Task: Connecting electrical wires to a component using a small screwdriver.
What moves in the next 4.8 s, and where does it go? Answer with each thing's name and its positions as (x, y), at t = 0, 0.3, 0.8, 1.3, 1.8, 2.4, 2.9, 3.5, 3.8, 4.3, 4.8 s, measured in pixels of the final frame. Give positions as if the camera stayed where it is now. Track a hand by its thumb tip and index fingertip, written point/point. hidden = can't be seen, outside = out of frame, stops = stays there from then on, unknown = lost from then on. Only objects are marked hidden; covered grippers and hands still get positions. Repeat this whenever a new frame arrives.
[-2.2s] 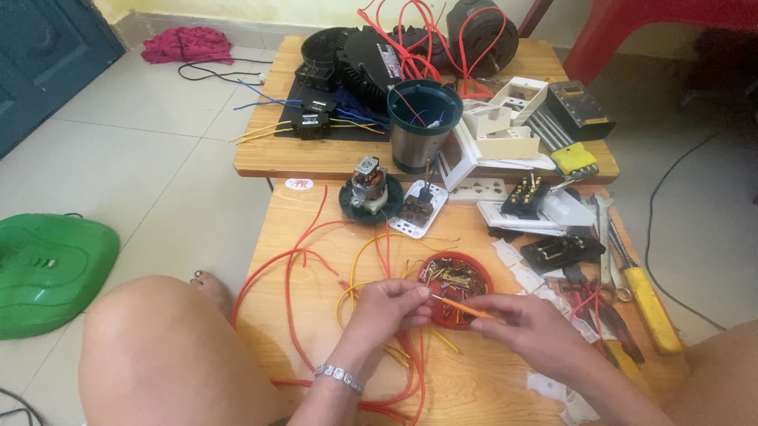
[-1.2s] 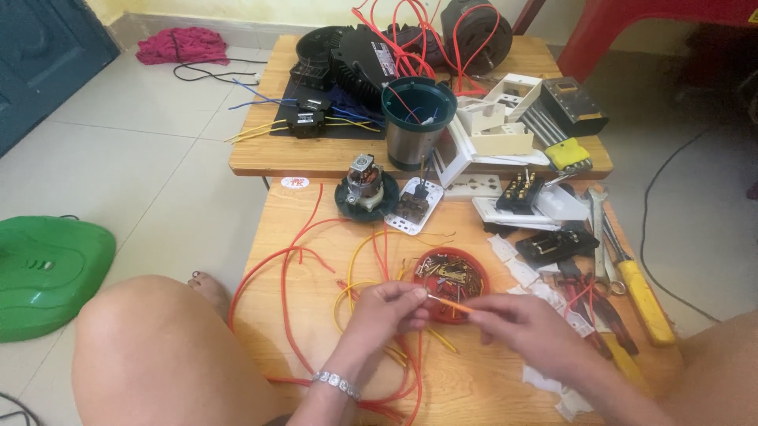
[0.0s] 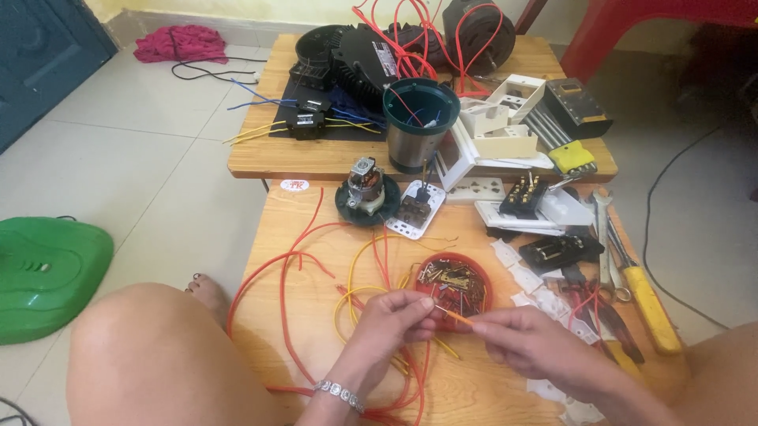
small orange screwdriver: (461, 318) (465, 318) (465, 318) (435, 307) (447, 295) (474, 287) (475, 278) (457, 290) (462, 291) (456, 291) (473, 308)
looped yellow wire: (348, 293) (348, 293) (348, 293) (348, 293) (348, 293) (385, 296) (367, 277) (366, 269) (366, 271) (363, 273) (373, 273)
left hand: (428, 303)/(436, 302) (430, 300)/(437, 300) (428, 299)/(438, 298) (407, 284)/(415, 286) (410, 284)/(411, 277) (369, 276)/(372, 271) (426, 322)/(416, 333) (431, 346)/(433, 337) (397, 290)/(407, 289) (408, 284)/(416, 281) (427, 305)/(434, 303)
right hand: (477, 328)/(458, 337) (484, 321)/(464, 337) (484, 319)/(461, 336) (449, 323)/(439, 334) (423, 322)/(416, 317) (445, 304)/(440, 299) (448, 295)/(441, 295) (430, 315)/(430, 305) (434, 314)/(431, 305) (427, 316)/(426, 307) (457, 333)/(449, 332)

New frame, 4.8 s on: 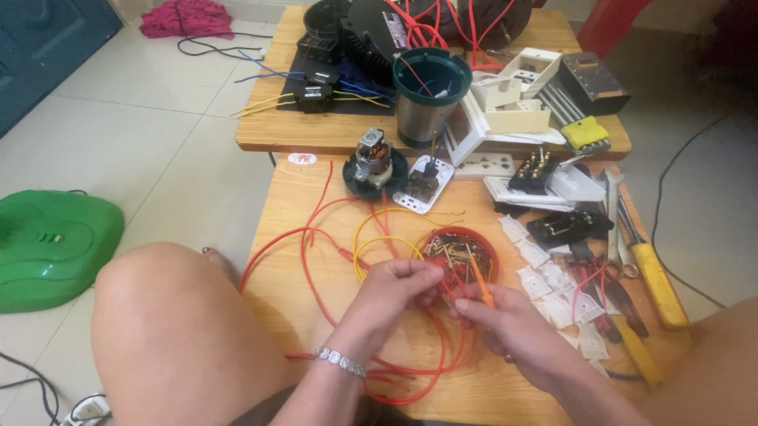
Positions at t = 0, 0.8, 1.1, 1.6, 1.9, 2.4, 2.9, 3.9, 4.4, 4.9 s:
small orange screwdriver: (480, 279) (463, 244) (452, 240) (465, 241) (455, 254) (432, 267) (445, 271) (442, 273) (446, 273) (448, 271)
looped yellow wire: (381, 239) (381, 241) (381, 238) (371, 241) (372, 242) (365, 246) (372, 241) stops
left hand: (435, 275)/(441, 274) (419, 262)/(418, 261) (426, 259)/(426, 259) (417, 247)/(428, 258) (420, 254)/(429, 259) (402, 244)/(412, 246) (413, 250)/(424, 252) stops
right hand: (463, 304)/(455, 303) (454, 263)/(448, 257) (442, 262)/(442, 253) (435, 260)/(442, 255) (434, 273)/(433, 260) (446, 287)/(435, 269) (465, 287)/(449, 277) (468, 290)/(443, 271) (468, 280)/(453, 277) (473, 275)/(460, 289)

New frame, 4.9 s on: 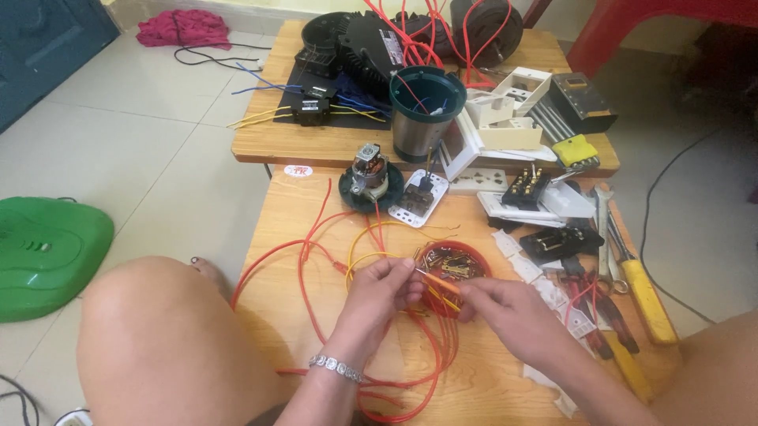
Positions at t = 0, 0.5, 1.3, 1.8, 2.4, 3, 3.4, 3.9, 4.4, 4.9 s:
small orange screwdriver: (443, 284) (442, 284) (447, 284) (452, 289) (442, 271) (444, 270) (447, 265) (447, 261) (455, 258) (441, 264)
looped yellow wire: (370, 254) (368, 254) (370, 253) (371, 252) (395, 258) (369, 254) stops
left hand: (408, 261)/(418, 267) (407, 263)/(418, 267) (409, 262)/(417, 269) (409, 264)/(418, 271) (375, 255)/(382, 247) (385, 254)/(392, 253) (391, 255)/(402, 254) (393, 255)/(405, 253) (407, 256)/(416, 252) (409, 261)/(419, 263)
right hand: (468, 288)/(454, 302) (466, 295)/(448, 286) (459, 301)/(450, 282) (453, 305)/(457, 291) (422, 302)/(433, 298) (424, 291)/(426, 284) (427, 285)/(427, 285) (432, 280)/(431, 283) (439, 274)/(433, 283) (433, 281)/(430, 284)

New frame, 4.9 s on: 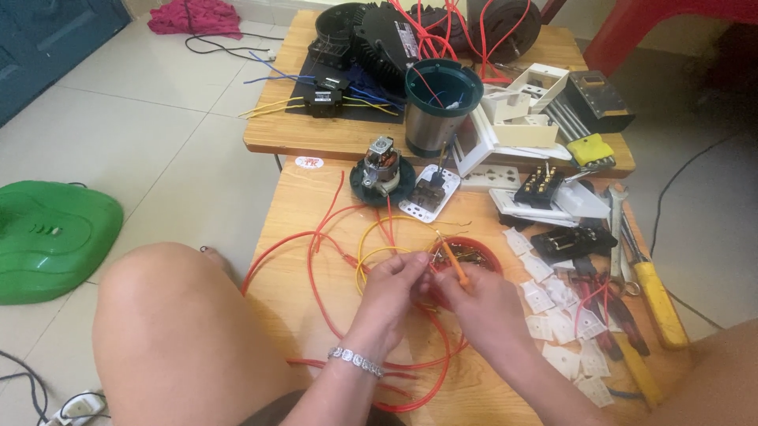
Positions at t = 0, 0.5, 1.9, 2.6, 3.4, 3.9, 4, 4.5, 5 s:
small orange screwdriver: (454, 262) (455, 262) (451, 269) (444, 268) (469, 261) (463, 263) stops
left hand: (421, 257)/(431, 259) (422, 257)/(432, 259) (420, 261)/(429, 264) (418, 263)/(427, 267) (409, 257)/(417, 240) (407, 251)/(412, 250) (407, 252)/(412, 251) (408, 251)/(418, 252) (410, 251)/(420, 250)
right hand: (445, 278)/(441, 281) (445, 279)/(436, 287) (438, 291)/(440, 276) (439, 291)/(437, 278) (453, 278)/(457, 277) (444, 284)/(447, 278) stops

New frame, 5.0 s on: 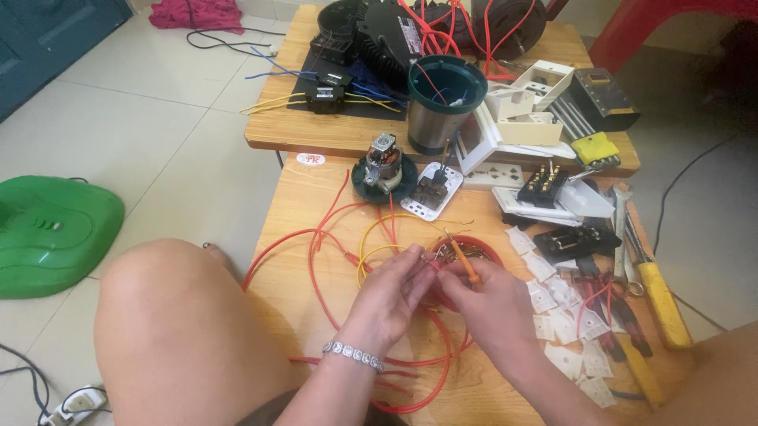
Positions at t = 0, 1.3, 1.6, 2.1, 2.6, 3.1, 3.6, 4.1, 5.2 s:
small orange screwdriver: (463, 258) (464, 253) (459, 255) (455, 258) (453, 255) (452, 257) (472, 279) (470, 289) (454, 279)
left hand: (411, 248)/(421, 248) (412, 248)/(427, 249) (416, 251)/(427, 247) (418, 253)/(428, 251) (423, 254)/(434, 256) (418, 254)/(430, 245) (425, 260)/(435, 255) stops
right hand: (446, 279)/(450, 277) (442, 278)/(444, 277) (443, 283)/(443, 279) (444, 286)/(445, 277) (441, 281)/(442, 270) (430, 286)/(447, 275) (481, 301)/(478, 288) (459, 308)/(456, 303) (443, 301)/(443, 295)

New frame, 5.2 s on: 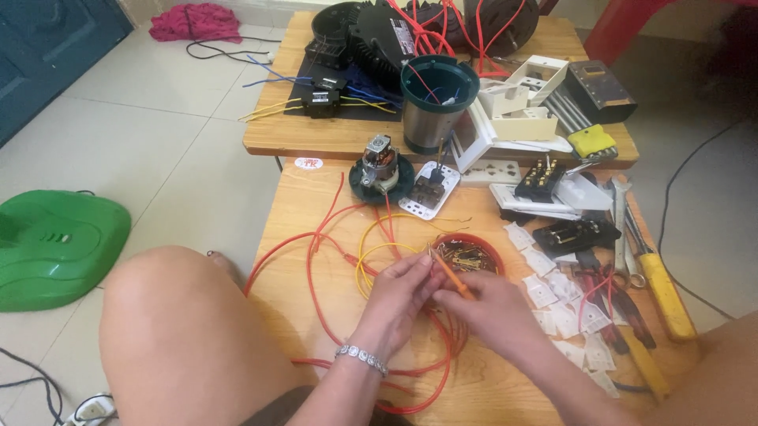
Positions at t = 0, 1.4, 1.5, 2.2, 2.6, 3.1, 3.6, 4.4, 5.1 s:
small orange screwdriver: (452, 277) (490, 282) (491, 283) (490, 283) (483, 285) (490, 291) (479, 286) stops
left hand: (424, 259)/(434, 255) (437, 268)/(448, 266) stops
right hand: (442, 299)/(442, 293) (502, 297)/(494, 285) (503, 297)/(494, 285) (503, 299)/(494, 286) (500, 299)/(494, 289) (488, 302)/(489, 294) (498, 288)/(493, 300) (496, 303)/(491, 293) (493, 303)/(484, 289)

